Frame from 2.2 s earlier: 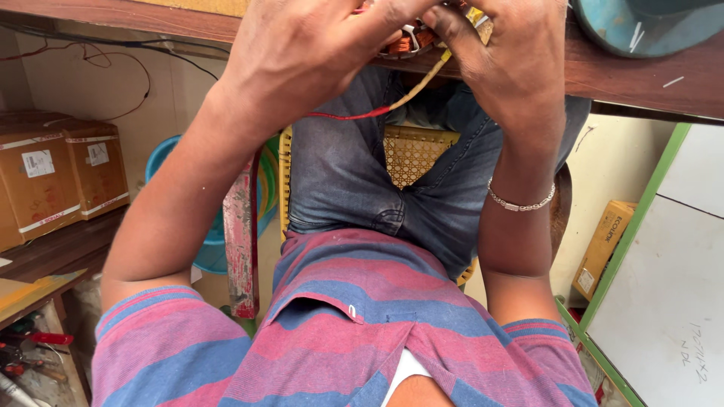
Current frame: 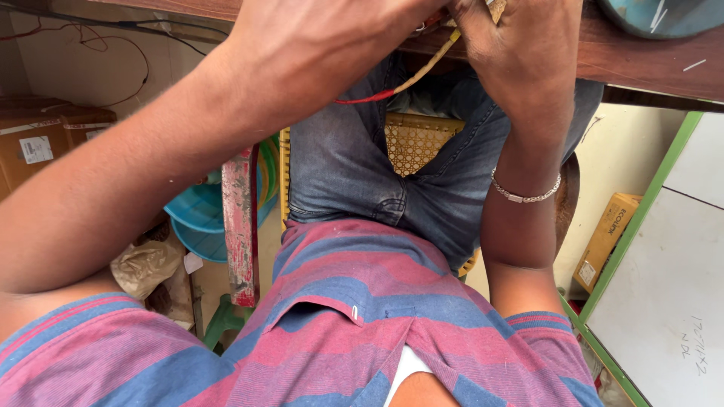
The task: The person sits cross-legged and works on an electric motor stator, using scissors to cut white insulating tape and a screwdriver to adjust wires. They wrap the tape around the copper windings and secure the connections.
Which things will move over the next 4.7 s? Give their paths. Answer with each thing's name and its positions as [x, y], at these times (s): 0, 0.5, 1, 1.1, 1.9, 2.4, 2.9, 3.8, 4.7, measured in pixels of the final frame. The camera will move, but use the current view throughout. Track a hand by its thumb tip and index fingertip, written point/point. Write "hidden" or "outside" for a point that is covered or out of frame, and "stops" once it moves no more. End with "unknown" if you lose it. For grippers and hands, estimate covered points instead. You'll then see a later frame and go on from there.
copper-wound motor stator with lead wires: hidden [421, 10] [409, 5] [403, 2] outside outside outside outside outside
white cable tie: hidden hidden [405, 11] [399, 8] outside outside outside outside outside

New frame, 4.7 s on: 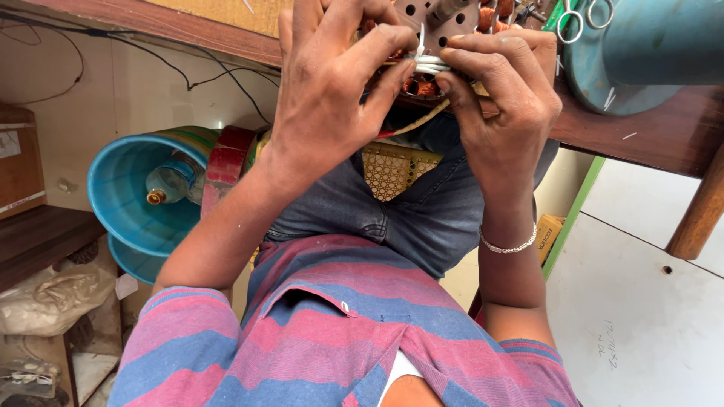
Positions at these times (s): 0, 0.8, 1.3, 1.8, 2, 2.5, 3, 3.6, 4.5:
copper-wound motor stator with lead wires: [436, 25] [438, 39] [430, 50] [446, 36] [448, 37] [443, 38] [443, 42] [441, 39] [425, 64]
white cable tie: [421, 47] [412, 61] [430, 50] [449, 62] [449, 60] [436, 77] [440, 73] [429, 76] [431, 62]
left hand: [405, 68]/[407, 46] [408, 74]/[413, 41] [421, 65]/[418, 35] [426, 69]/[434, 41] [422, 63]/[435, 25] [415, 67]/[427, 49] [410, 63]/[433, 40] [415, 69]/[424, 41] [403, 59]/[406, 49]
right hand: [439, 77]/[449, 52] [436, 75]/[442, 52] [449, 58]/[445, 45] [462, 58]/[472, 39] [462, 63]/[466, 40] [448, 71]/[460, 48] [455, 62]/[462, 48] [436, 71]/[448, 54] [459, 76]/[458, 70]

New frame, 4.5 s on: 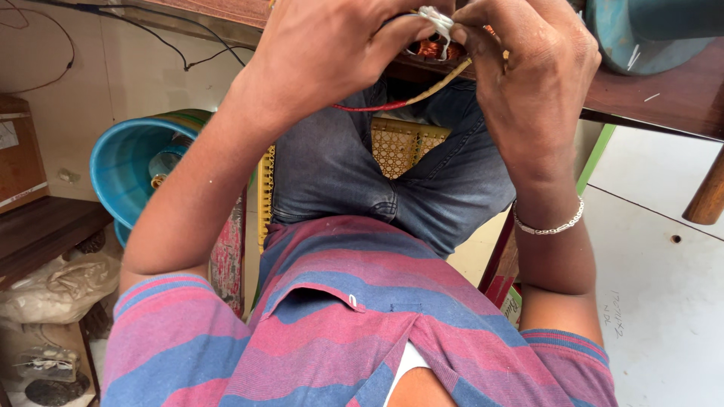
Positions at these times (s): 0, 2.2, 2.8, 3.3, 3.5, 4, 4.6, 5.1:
copper-wound motor stator with lead wires: [434, 28] [430, 38] [431, 33] [442, 18] outside outside stops
white cable tie: [441, 25] [437, 36] [428, 27] outside outside outside stops
white cable tie: hidden hidden hidden hidden hidden hidden outside [419, 187]
left hand: [410, 23]/[413, 12] [418, 34]/[423, 21] [389, 18]/[413, 9] unknown
right hand: [472, 40]/[473, 31] [471, 48]/[472, 42] [473, 48]/[474, 42] [473, 44]/[471, 37] [466, 47]/[464, 38] [583, 44]/[576, 40] [582, 79]/[561, 84] [427, 186]/[442, 163]

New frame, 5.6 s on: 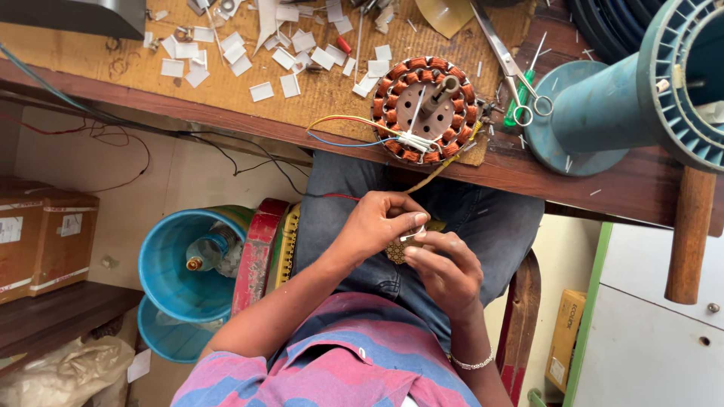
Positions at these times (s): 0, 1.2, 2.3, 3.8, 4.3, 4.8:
copper-wound motor stator with lead wires: [425, 110] [445, 144] [459, 139] [437, 126] [440, 127] [433, 123]
white cable tie: [413, 234] [476, 215] [460, 172] [442, 164] [444, 160] [440, 155]
left hand: [422, 217]/[424, 219] [423, 160]/[438, 148] [454, 161]/[464, 148] [438, 165]/[438, 154] [437, 164]/[438, 154] [432, 162]/[431, 153]
right hand: [406, 255]/[410, 251] [464, 267]/[481, 269] [450, 194]/[459, 192] [483, 117]/[483, 118] [480, 145]/[492, 142] [459, 160]/[459, 147]

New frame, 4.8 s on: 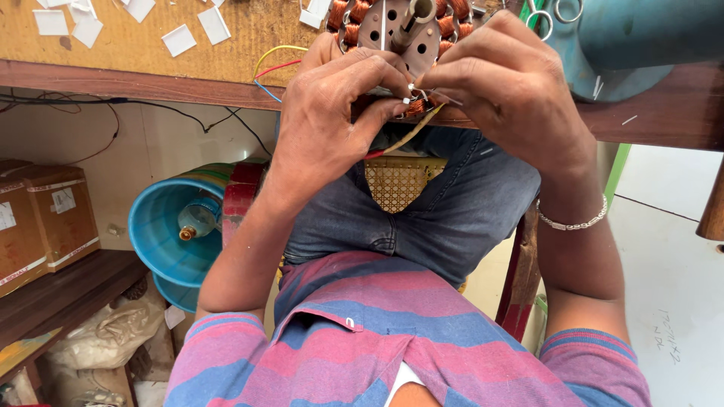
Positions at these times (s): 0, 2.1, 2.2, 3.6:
copper-wound motor stator with lead wires: [402, 40] [411, 89] [411, 88] [412, 82]
white cable tie: [408, 95] [406, 93] [406, 93] [411, 80]
right hand: [436, 97]/[434, 80] [438, 70]/[430, 67] [438, 70]/[429, 68] [435, 52]/[440, 51]

